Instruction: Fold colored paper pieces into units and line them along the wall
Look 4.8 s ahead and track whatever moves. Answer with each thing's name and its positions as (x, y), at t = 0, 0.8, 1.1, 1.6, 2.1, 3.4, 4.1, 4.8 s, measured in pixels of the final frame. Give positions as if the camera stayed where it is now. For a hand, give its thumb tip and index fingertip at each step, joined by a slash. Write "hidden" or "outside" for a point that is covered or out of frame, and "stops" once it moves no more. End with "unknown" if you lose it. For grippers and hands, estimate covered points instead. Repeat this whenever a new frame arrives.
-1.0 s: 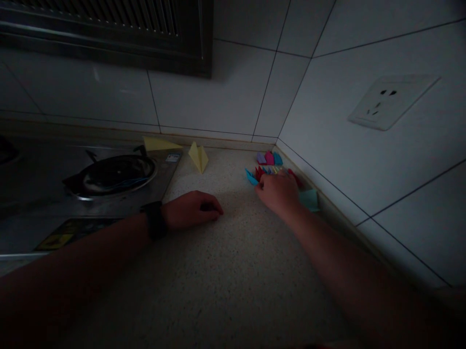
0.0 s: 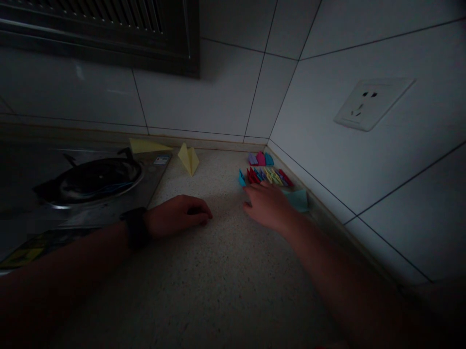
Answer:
blue folded paper unit: hidden hidden hidden hidden hidden (109, 180) (208, 198) (211, 206)
left hand: (208, 218)/(211, 221) (209, 218)/(211, 221) (209, 218)/(211, 221) (206, 217)/(211, 219) (165, 180)/(167, 178) (106, 180)/(102, 180) (206, 209)/(203, 213) (211, 213)/(212, 210)
right hand: (246, 203)/(247, 198) (246, 198)/(249, 194) (245, 198)/(250, 195) (242, 194)/(242, 196) (229, 212)/(228, 215) (227, 214)/(227, 217) (223, 202)/(223, 205) (219, 209)/(221, 211)

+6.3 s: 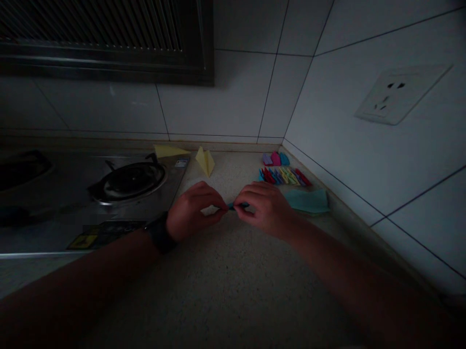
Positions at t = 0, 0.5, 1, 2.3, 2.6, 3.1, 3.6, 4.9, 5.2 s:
left hand: (225, 211)/(228, 211) (228, 213)/(229, 213) (228, 216)/(227, 218) (223, 209)/(226, 205) (223, 209)/(225, 207) (224, 212)/(225, 213) (227, 212)/(227, 215) (225, 217)/(222, 220) (227, 217)/(223, 216)
right hand: (238, 207)/(236, 207) (235, 208)/(235, 211) (233, 210)/(233, 215) (238, 212)/(236, 210) (236, 212)/(234, 212) (235, 212)/(233, 215) (234, 213)/(235, 213) (234, 218)/(233, 211) (237, 214)/(235, 210)

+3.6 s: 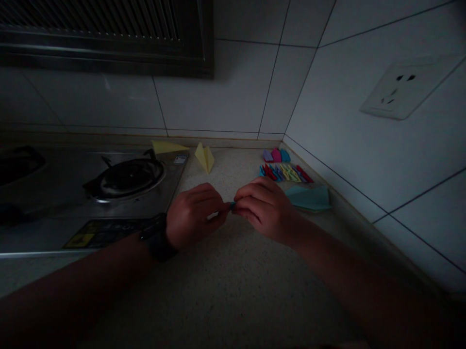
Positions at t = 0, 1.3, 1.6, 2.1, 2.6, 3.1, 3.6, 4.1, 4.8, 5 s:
left hand: (228, 210)/(228, 213) (226, 215)/(223, 218) (228, 214)/(225, 213) (224, 205)/(223, 205) (223, 204)/(221, 205) (222, 206)/(228, 203) (224, 204)/(225, 203) (223, 202)/(224, 199) (225, 205)/(230, 198) (226, 205)/(228, 202)
right hand: (235, 210)/(237, 210) (236, 216)/(235, 208) (239, 212)/(236, 207) (246, 202)/(241, 199) (246, 201)/(243, 198) (244, 202)/(242, 200) (242, 205)/(239, 205) (241, 203)/(241, 202) (241, 203)/(240, 201) (239, 207)/(238, 206)

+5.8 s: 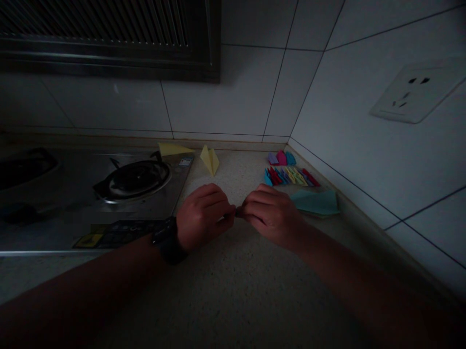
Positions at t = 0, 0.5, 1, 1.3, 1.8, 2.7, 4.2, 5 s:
blue folded paper unit: (237, 211) (240, 204) (240, 206) (244, 201) (242, 195) (238, 194) (263, 177) (265, 177)
left hand: (234, 210)/(229, 217) (230, 210)/(235, 206) (232, 209)/(237, 210) (230, 206)/(236, 199) (227, 200)/(232, 198) (225, 195)/(223, 192) (227, 212)/(231, 212) (228, 212)/(231, 216)
right hand: (240, 214)/(244, 219) (245, 207)/(246, 208) (244, 208)/(243, 213) (246, 204)/(246, 205) (253, 199)/(253, 196) (255, 199)/(252, 197) (259, 193)/(268, 193) (260, 193)/(266, 194)

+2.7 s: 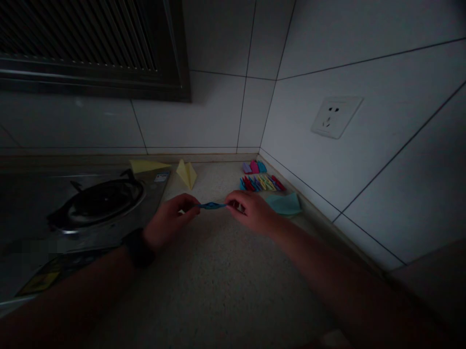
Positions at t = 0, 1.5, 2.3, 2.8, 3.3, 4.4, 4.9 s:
blue folded paper unit: (212, 206) (236, 187) stops
yellow paper airplane: (186, 174) (186, 174) (186, 174) (186, 174) (186, 174) (202, 182) (211, 194)
left hand: (200, 208)/(199, 205) (203, 224)/(208, 224) (205, 224)/(208, 228) (203, 225)/(209, 228) (185, 202)/(189, 193) (186, 188)/(190, 183) (192, 190)/(192, 185)
right hand: (229, 208)/(226, 207) (234, 202)/(242, 201) (235, 202)/(241, 202) (232, 201)/(234, 198) (218, 227)/(216, 226) (225, 213)/(221, 214) (235, 193)/(236, 184)

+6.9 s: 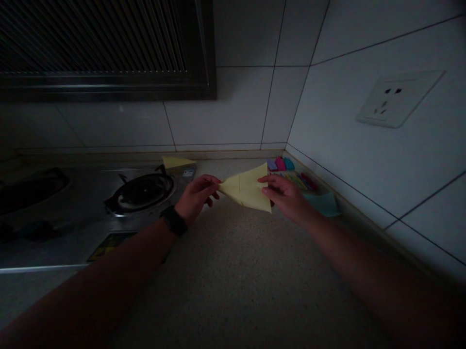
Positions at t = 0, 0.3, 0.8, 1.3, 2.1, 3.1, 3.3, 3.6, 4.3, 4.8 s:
left hand: (220, 186)/(219, 184) (218, 185)/(217, 182) (219, 188)/(224, 184) (226, 196)/(232, 187) (226, 196)/(232, 188) (222, 189)/(223, 186) (222, 188)/(223, 185) (224, 192)/(226, 185) (224, 191)/(220, 183) (223, 190)/(219, 181)
right hand: (262, 189)/(259, 183) (262, 189)/(259, 182) (262, 189)/(258, 182) (258, 195)/(251, 188) (257, 197)/(251, 188) (259, 191)/(254, 184) (260, 190)/(255, 184) (259, 191)/(254, 185) (258, 193)/(255, 181) (259, 193)/(257, 178)

